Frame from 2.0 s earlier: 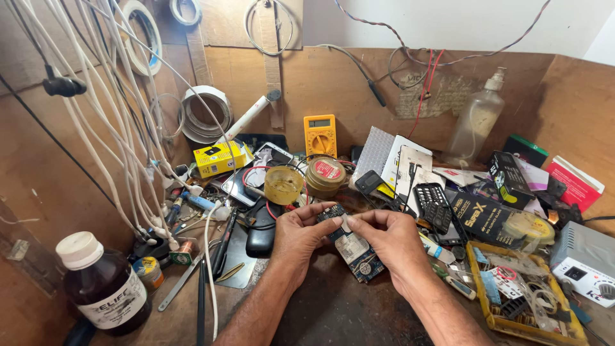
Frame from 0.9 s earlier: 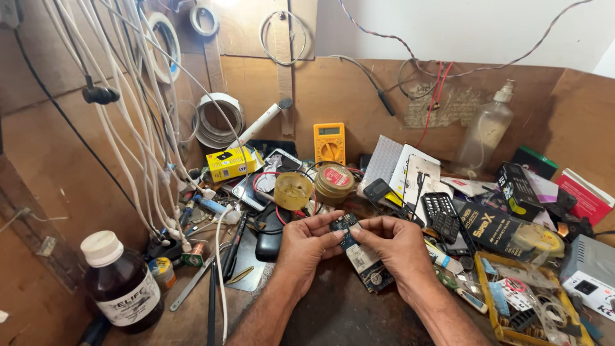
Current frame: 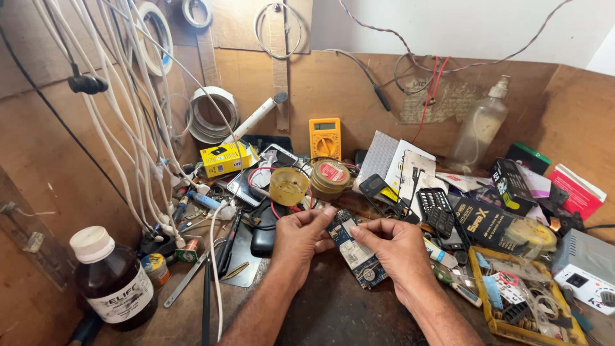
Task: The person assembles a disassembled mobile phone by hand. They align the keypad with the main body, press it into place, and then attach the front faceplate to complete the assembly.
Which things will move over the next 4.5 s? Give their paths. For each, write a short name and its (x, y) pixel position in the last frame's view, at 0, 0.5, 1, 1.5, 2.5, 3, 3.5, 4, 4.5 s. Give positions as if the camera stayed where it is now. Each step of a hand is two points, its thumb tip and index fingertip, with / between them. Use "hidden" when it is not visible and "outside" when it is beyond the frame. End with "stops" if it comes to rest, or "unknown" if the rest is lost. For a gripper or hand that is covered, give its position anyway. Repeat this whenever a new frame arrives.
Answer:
phone circuit board with screen: (355, 250) (356, 244) (354, 245) (354, 247) (353, 219) (338, 223) (339, 225) (335, 229) (336, 231)
left hand: (330, 209)/(333, 213) (349, 227)/(346, 221) (344, 231)/(348, 222) (345, 231)/(348, 221) (334, 229)/(337, 211) (327, 232)/(325, 210) (332, 238)/(329, 212) (331, 235)/(331, 220) (327, 233)/(331, 217)
right hand: (355, 232)/(355, 232) (362, 225)/(359, 226) (359, 226)/(358, 228) (357, 224)/(357, 225) (362, 227)/(365, 216) (367, 228)/(369, 212) (352, 240)/(350, 241) (353, 239)/(355, 232) (348, 243)/(350, 233)

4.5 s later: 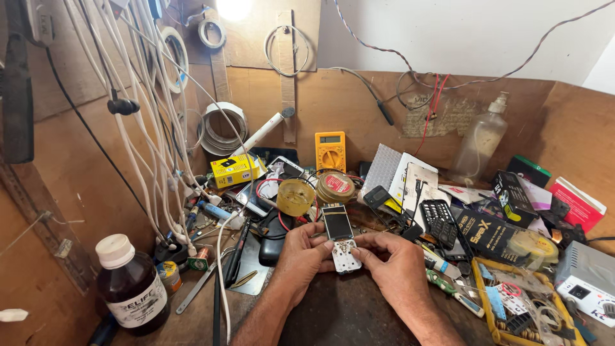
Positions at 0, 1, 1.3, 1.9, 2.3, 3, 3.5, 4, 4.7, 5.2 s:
phone circuit board with screen: (341, 239) (338, 243) (336, 242) (335, 241) (334, 241) (336, 240) (338, 242) (341, 248) (346, 259) (341, 248)
white keypad dome sheet: (346, 258) (346, 263) (345, 262) (344, 259) (343, 260) (344, 257) (380, 241) (412, 231) (419, 237) (419, 237)
green and cream toothbrush: (443, 284) (443, 284) (443, 284) (443, 284) (443, 284) (443, 284) (443, 284) (443, 284) (416, 259) (375, 253)
left hand: (333, 242)/(337, 226) (332, 237)/(332, 232) (332, 237)/(330, 235) (331, 236)/(327, 234) (330, 237)/(326, 234) (331, 235)/(332, 230) (330, 236)/(336, 230) (334, 238)/(332, 242) (318, 264)/(351, 246) (336, 263)/(328, 242)
right hand: (353, 251)/(355, 241) (353, 255)/(359, 250) (352, 254)/(357, 249) (348, 254)/(357, 255) (349, 256)/(356, 256) (347, 257)/(351, 256) (382, 239)/(382, 237) (416, 227)/(418, 229) (418, 278)/(431, 268) (380, 265)/(376, 239)

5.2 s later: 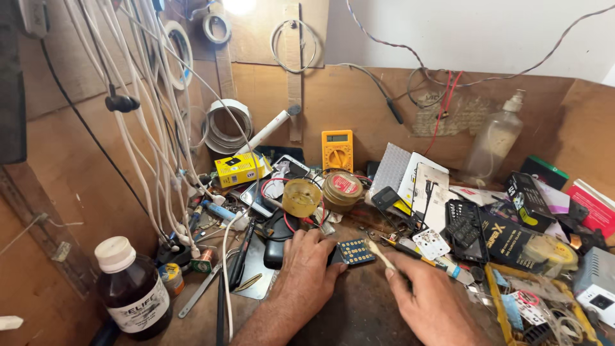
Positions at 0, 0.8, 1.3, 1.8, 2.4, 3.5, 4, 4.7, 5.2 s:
green and cream toothbrush: (388, 264) (356, 247) hidden hidden hidden (345, 265) (351, 265) (360, 266) hidden
right hand: (389, 272)/(385, 245) (369, 268)/(353, 243) (384, 271)/(361, 243) (380, 263)/(364, 241) (382, 265)/(364, 242) (369, 274)/(351, 247) (378, 265)/(357, 244) (377, 278)/(356, 247) (384, 268)/(366, 246)

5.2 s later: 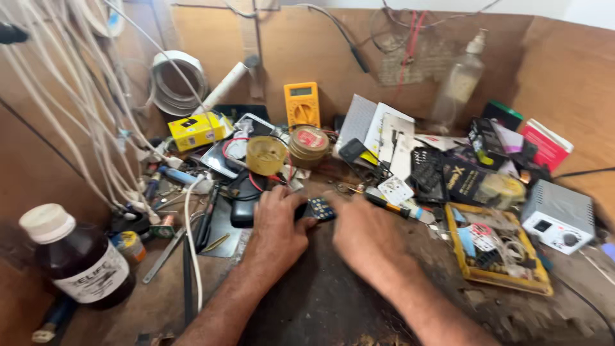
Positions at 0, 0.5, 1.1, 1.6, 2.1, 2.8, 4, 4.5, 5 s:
left hand: (310, 222)/(304, 202) (311, 220)/(305, 197) (308, 222)/(292, 174) (307, 220)/(292, 177) (307, 219)/(295, 175) (306, 216)/(291, 172) (306, 222)/(295, 182) (302, 222)/(293, 181) (303, 216)/(293, 174)
right hand: (349, 218)/(332, 200) (350, 220)/(334, 199) (340, 219)/(328, 202) (342, 213)/(327, 198) (349, 227)/(330, 206) (350, 209)/(332, 195) (339, 236)/(320, 209) (336, 226)/(321, 209) (333, 211)/(314, 195)

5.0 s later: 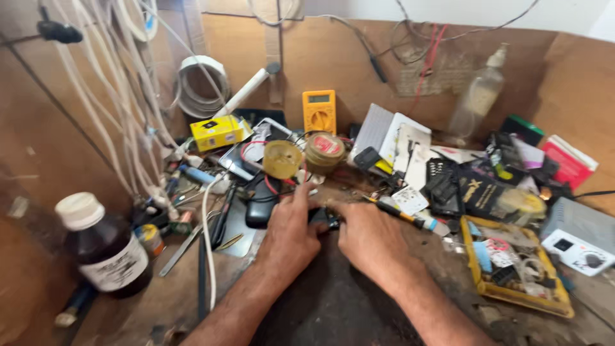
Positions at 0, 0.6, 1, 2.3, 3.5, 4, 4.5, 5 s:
right hand: (349, 224)/(330, 207) (362, 223)/(346, 205) (362, 247)/(346, 221) (363, 236)/(348, 216) (368, 238)/(357, 219) (360, 241)/(346, 217) (360, 230)/(346, 210) (363, 253)/(347, 221)

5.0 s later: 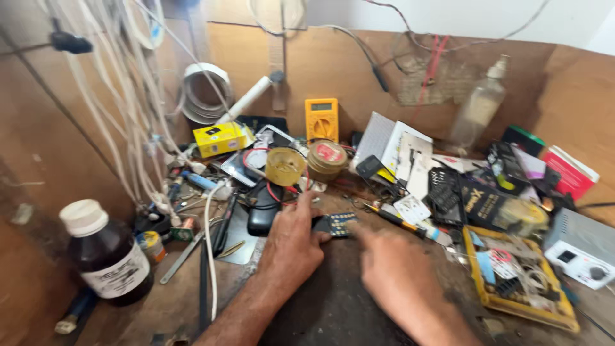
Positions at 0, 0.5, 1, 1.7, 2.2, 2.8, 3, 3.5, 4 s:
right hand: (369, 255)/(352, 224) (360, 253)/(342, 221) (355, 245)/(339, 220) (353, 234)/(345, 224) (367, 242)/(354, 215) (379, 241)/(362, 215) (378, 244)/(361, 217) (366, 237)/(350, 215) (352, 236)/(336, 210)

